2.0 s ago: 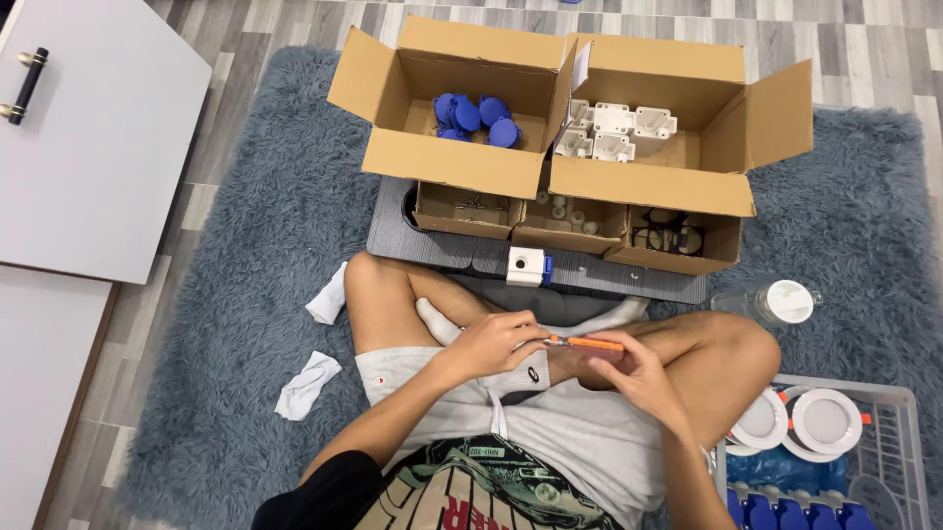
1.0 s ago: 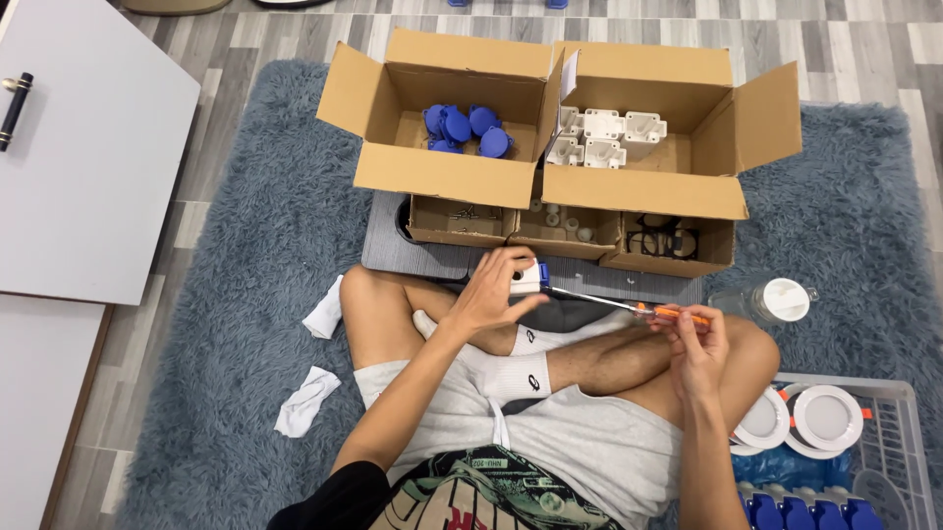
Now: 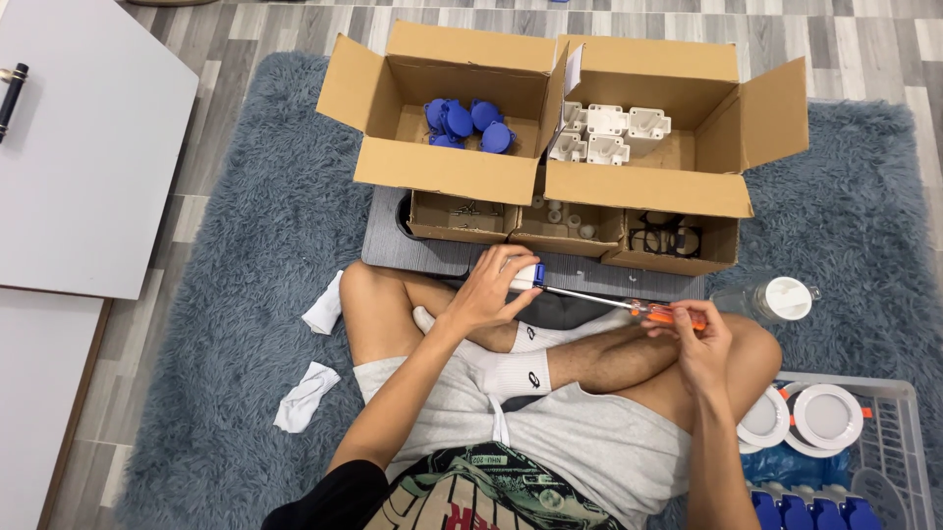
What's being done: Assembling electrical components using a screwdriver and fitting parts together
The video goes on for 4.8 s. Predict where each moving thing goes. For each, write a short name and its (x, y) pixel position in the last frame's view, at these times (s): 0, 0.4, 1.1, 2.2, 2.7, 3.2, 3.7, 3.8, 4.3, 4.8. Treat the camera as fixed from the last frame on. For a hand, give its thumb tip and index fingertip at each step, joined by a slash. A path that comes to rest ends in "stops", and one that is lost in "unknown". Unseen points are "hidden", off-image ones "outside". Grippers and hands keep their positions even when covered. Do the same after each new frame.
right hand: (681, 308)/(677, 303) (678, 311)/(672, 303) (653, 321)/(658, 308) (658, 312)/(659, 300) (654, 309)/(655, 296) (657, 305)/(649, 303) (649, 320)/(656, 299) (646, 314)/(647, 295) (654, 314)/(656, 302) (660, 302)/(653, 300)

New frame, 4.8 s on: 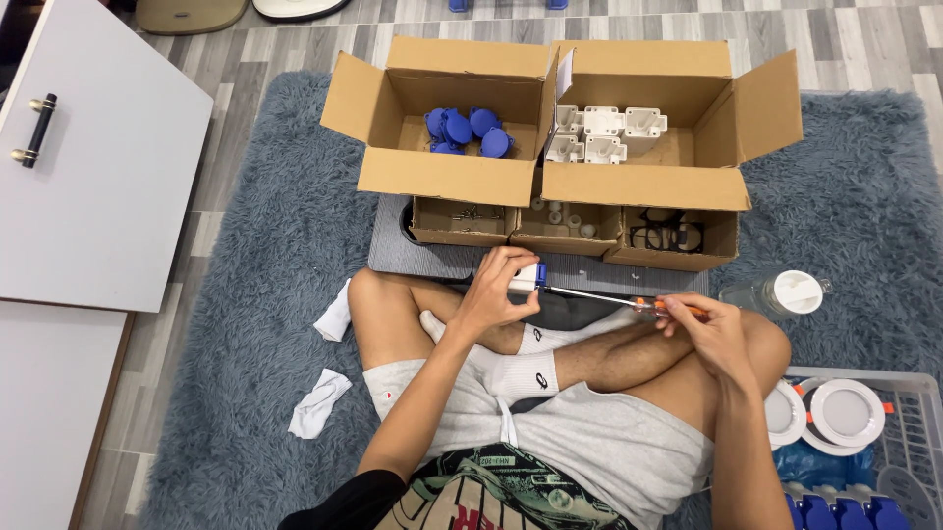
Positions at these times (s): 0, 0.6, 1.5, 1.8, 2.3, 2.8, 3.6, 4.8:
left hand: (537, 293)/(539, 260) (538, 290)/(539, 257) (540, 288)/(539, 256) (539, 287)/(539, 255) (541, 287)/(539, 254) (540, 287)/(546, 258) (524, 262)/(529, 259) (531, 295)/(543, 270)
right hand: (666, 300)/(659, 299) (659, 307)/(649, 301) (661, 311)/(664, 296) (659, 309)/(657, 293) (666, 308)/(665, 299) (672, 296)/(659, 298) (689, 297)/(676, 294) (686, 298)/(676, 290)

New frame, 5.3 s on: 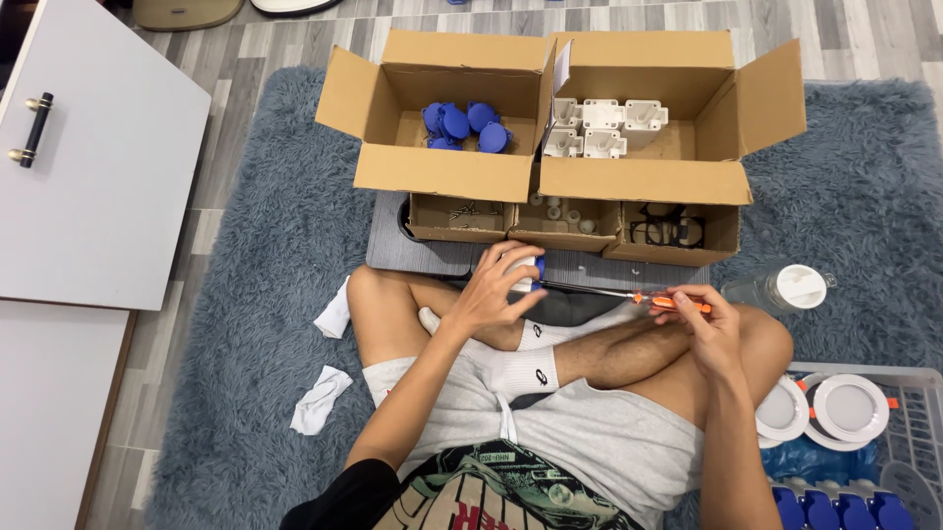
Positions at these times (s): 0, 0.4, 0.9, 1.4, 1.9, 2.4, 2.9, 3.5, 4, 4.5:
left hand: (545, 292)/(540, 280) (540, 283)/(539, 275) (539, 277)/(539, 265) (539, 273)/(540, 265) (537, 272)/(540, 266) (536, 270)/(539, 265) (536, 271)/(539, 265) (535, 281)/(540, 265) (532, 284)/(540, 263) (532, 285)/(544, 259)
right hand: (678, 295)/(670, 290) (670, 294)/(661, 290) (649, 314)/(654, 295) (651, 309)/(659, 289) (658, 305)/(663, 287) stops

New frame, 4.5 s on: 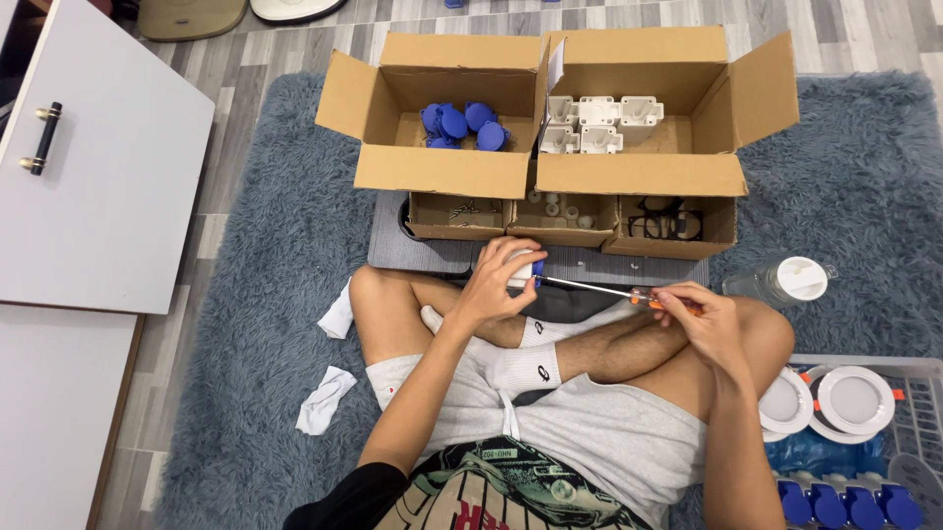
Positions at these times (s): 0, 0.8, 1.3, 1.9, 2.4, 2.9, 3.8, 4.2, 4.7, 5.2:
left hand: (534, 282)/(546, 255) (536, 283)/(547, 255) (537, 282)/(547, 254) (539, 279)/(548, 254) (541, 270)/(547, 266) (479, 217)/(480, 217) (539, 285)/(541, 247) (540, 289)/(544, 269) (541, 281)/(542, 272) (541, 282)/(544, 272)
right hand: (661, 295)/(655, 290) (665, 297)/(658, 290) (657, 309)/(662, 285) (669, 303)/(668, 292) (679, 299)/(676, 290) (681, 297)/(678, 287) (692, 286)/(681, 277) (693, 287)/(681, 280) (686, 290)/(675, 284) (676, 293)/(668, 285)

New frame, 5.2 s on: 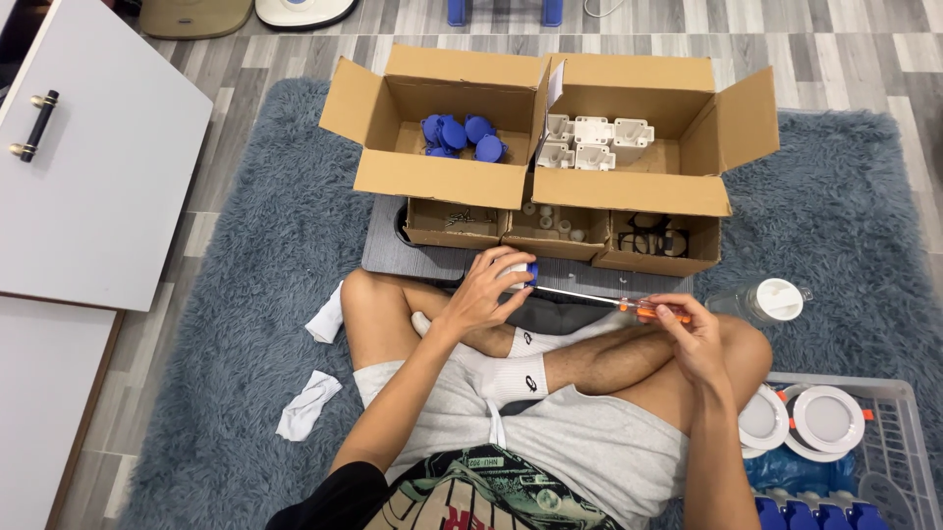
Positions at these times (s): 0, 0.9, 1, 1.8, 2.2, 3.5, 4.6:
left hand: (530, 288)/(532, 279) (524, 291)/(533, 282) (523, 292)/(533, 282) (523, 292)/(535, 282) (523, 292)/(534, 281) (468, 226)/(467, 226) (529, 297)/(531, 268)
right hand: (658, 305)/(651, 297) (644, 305)/(642, 294) (642, 311)/(644, 297) (643, 304)/(631, 304) (640, 317)/(643, 305) (663, 315)/(660, 306) (673, 306)/(664, 296)

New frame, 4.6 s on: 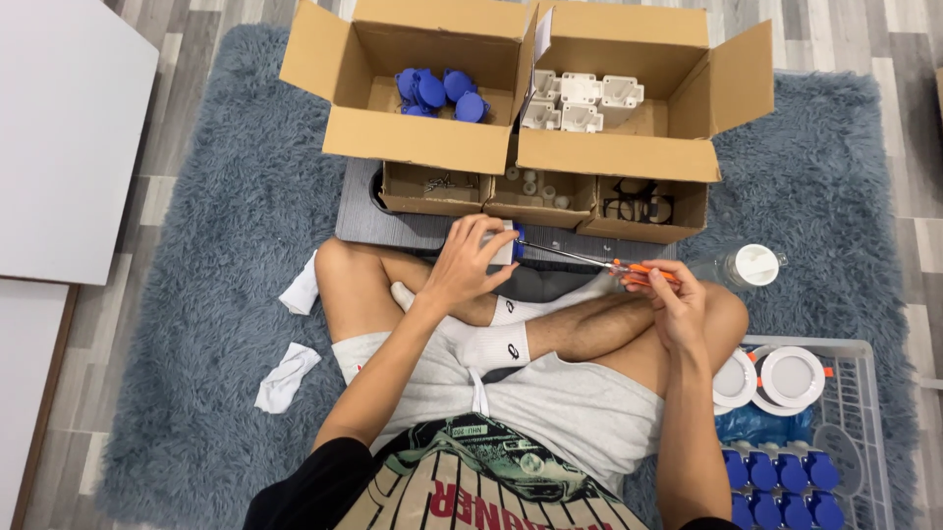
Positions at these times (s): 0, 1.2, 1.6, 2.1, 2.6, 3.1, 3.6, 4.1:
orange-handled screwdriver: (611, 265) (601, 275) (603, 271) (601, 269) (610, 274) (613, 276) (577, 339) (568, 356)
left hand: (513, 262)/(516, 233) (515, 255)/(519, 246) (513, 256)/(521, 248) (510, 258)/(519, 250) (516, 256)/(519, 248) (512, 246)/(516, 244) (435, 179)/(433, 180) (515, 259)/(526, 237)
right hand: (656, 270)/(646, 260) (647, 270)/(633, 272) (626, 289)/(634, 273) (634, 275)/(637, 261) (642, 268)/(640, 268) (648, 270)/(641, 269) (595, 341)/(591, 333) (603, 363)/(594, 352)

